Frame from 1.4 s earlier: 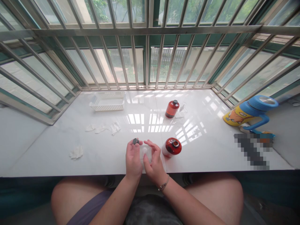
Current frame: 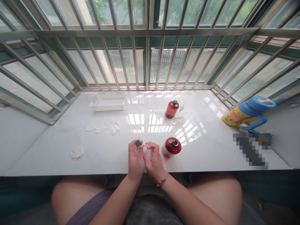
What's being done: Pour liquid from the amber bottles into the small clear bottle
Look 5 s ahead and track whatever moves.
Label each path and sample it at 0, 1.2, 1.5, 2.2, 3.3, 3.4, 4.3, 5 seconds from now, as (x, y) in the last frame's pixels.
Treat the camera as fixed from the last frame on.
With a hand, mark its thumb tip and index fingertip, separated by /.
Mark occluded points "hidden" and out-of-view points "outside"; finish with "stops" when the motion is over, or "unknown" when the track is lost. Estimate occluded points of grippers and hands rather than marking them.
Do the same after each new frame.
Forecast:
black bottle cap: (138, 143) (176, 141) (176, 143) (177, 143) (176, 145) (177, 145) (176, 146) (178, 129)
amber bottle: (172, 148) (172, 148) (172, 148) (173, 147) (173, 148) (174, 148) (174, 149) (173, 135)
left hand: (140, 146)/(138, 142) (176, 145)/(176, 138) (177, 147)/(176, 140) (183, 155)/(172, 137) (182, 153)/(171, 138) (182, 152)/(171, 138) (177, 159)/(169, 138) (131, 176)/(132, 179)
right hand: (145, 153)/(148, 149) (176, 179)/(181, 178) (184, 161)/(188, 156) (177, 150)/(187, 142) (174, 145)/(184, 143) (173, 145)/(184, 142) (174, 148)/(183, 142) (176, 131)/(183, 125)

